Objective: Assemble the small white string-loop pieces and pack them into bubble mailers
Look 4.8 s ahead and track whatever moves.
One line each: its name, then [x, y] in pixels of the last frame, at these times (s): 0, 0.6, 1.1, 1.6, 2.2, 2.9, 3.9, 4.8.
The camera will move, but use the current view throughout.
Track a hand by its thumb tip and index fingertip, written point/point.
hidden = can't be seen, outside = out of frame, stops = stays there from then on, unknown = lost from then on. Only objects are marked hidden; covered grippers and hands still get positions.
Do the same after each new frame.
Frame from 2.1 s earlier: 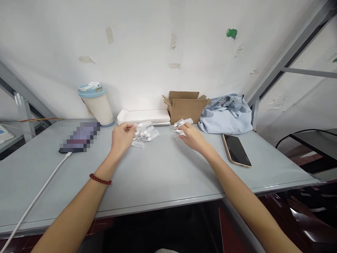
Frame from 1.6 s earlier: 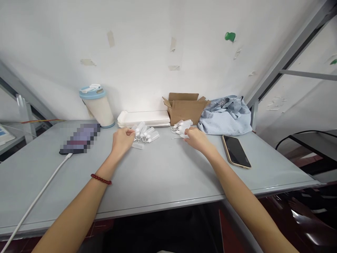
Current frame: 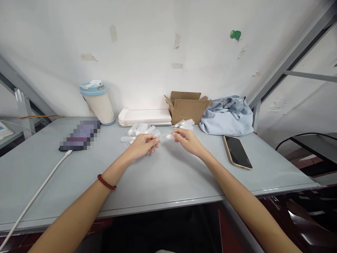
small translucent bottle with white looped cap: [170, 136] [168, 139] [169, 139] [168, 139] [166, 140] [166, 142] [168, 145] [136, 127]
left hand: [161, 139]/[159, 145] [162, 138]/[158, 144] [161, 138]/[158, 144] [161, 138]/[157, 144] [161, 139]/[158, 144] [161, 141]/[160, 146] [164, 146]/[162, 151] [135, 133]/[132, 138]
right hand: [174, 134]/[171, 138] [171, 137]/[168, 141] [171, 136]/[169, 141] [171, 136]/[169, 141] [169, 138]/[166, 141] [168, 141]/[164, 143] [168, 140]/[166, 146] [182, 138]/[178, 133]

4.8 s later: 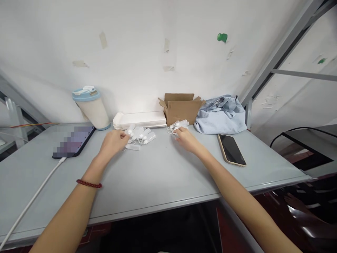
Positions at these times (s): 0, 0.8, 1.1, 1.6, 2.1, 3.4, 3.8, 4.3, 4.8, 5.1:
small translucent bottle with white looped cap: [175, 132] [177, 134] [173, 138] [167, 139] [162, 142] [162, 149] [161, 149] [163, 143] stops
left hand: [129, 136]/[127, 142] [129, 133]/[126, 131] [132, 131]/[131, 132] [150, 138]/[152, 141] [154, 140]/[153, 146] [155, 150]/[157, 155] [158, 150]/[157, 155] [158, 147]/[157, 146] [157, 145]/[156, 149] [156, 144]/[155, 149]
right hand: [177, 138]/[173, 134] [179, 137]/[176, 133] [174, 141]/[173, 137] [166, 141]/[164, 139] [162, 144]/[160, 141] [164, 150]/[160, 149] [164, 150]/[159, 150] [161, 146]/[160, 143] stops

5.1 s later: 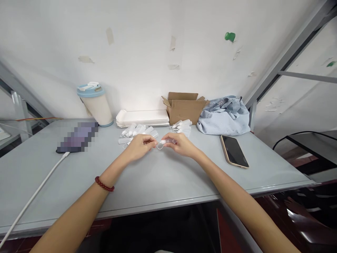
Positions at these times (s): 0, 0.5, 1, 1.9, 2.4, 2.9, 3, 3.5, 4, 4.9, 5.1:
small translucent bottle with white looped cap: [166, 142] [166, 142] [165, 142] [136, 127] stops
small translucent bottle with white looped cap: hidden hidden hidden [184, 126] [183, 127] [166, 131] [164, 132] [163, 134] stops
left hand: [159, 143]/[158, 147] [160, 142]/[159, 146] [158, 142]/[156, 148] [135, 130]/[135, 127] [140, 132]/[140, 129] [155, 136]/[155, 137] [156, 136]/[155, 141] stops
right hand: [164, 145]/[162, 142] [165, 144]/[163, 142] [164, 144]/[161, 140] [185, 129]/[183, 121] [184, 126]/[180, 123] [171, 130]/[169, 130] [169, 132]/[167, 131] [167, 134]/[165, 133] stops

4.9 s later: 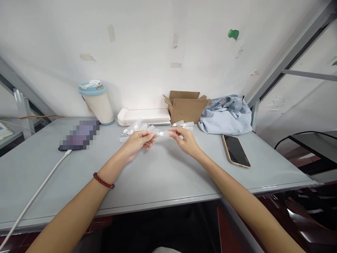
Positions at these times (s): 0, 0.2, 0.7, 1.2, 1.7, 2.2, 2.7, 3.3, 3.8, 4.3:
small translucent bottle with white looped cap: [165, 134] [165, 134] [165, 134] [164, 137] [165, 137] [164, 136] [164, 136] [165, 135] [164, 137] [135, 128]
left hand: [157, 136]/[156, 139] [156, 135]/[156, 139] [157, 135]/[156, 139] [159, 139]/[157, 143] [161, 139]/[159, 143] [158, 134]/[158, 139] [160, 136]/[157, 141] [157, 132]/[157, 138] [159, 139]/[156, 145] [132, 128]/[134, 129]
right hand: [169, 132]/[167, 133] [170, 132]/[167, 133] [170, 132]/[167, 133] [169, 136]/[166, 137] [168, 136]/[165, 138] [168, 133]/[166, 135] [168, 136]/[166, 135] [168, 135]/[167, 132] [166, 139]/[165, 137] [184, 129]/[182, 127]

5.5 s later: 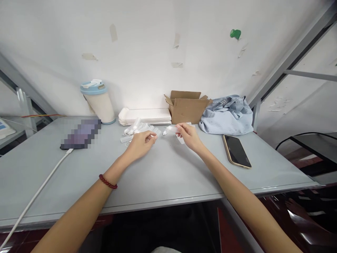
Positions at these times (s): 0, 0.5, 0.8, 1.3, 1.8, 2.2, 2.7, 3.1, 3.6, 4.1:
small translucent bottle with white looped cap: [172, 129] [167, 134] [172, 128] [171, 131] [171, 131] [170, 133] [169, 134] [169, 134] [168, 136] [167, 139]
small translucent bottle with white looped cap: [169, 133] [165, 139] [163, 143] stops
left hand: [157, 137]/[157, 137] [163, 142]/[163, 143] [164, 145]/[162, 149] [161, 136]/[160, 138] [162, 139]/[160, 139] [161, 136]/[161, 140] [161, 136]/[162, 141] [161, 136]/[161, 141] [160, 138]/[160, 145] [160, 140]/[160, 149]
right hand: [178, 126]/[175, 130] [172, 128]/[170, 134] [177, 124]/[174, 129] [176, 125]/[175, 132] [176, 125]/[175, 134] [174, 126]/[173, 135] [173, 127]/[172, 135] [173, 127]/[172, 135] [171, 130]/[171, 139] [169, 134]/[170, 142]

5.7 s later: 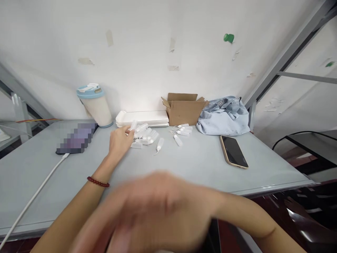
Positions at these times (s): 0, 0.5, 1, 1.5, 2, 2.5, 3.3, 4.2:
small translucent bottle with white looped cap: [160, 144] [159, 143] [158, 143] [159, 139] [167, 129] [161, 134] [160, 136] [160, 138]
left hand: [133, 130]/[133, 128] [158, 149]/[154, 150] [156, 149]/[156, 152] [153, 139]/[152, 141] [153, 140]/[152, 141] [154, 137]/[152, 141] [154, 138]/[152, 143] [155, 141]/[153, 145]

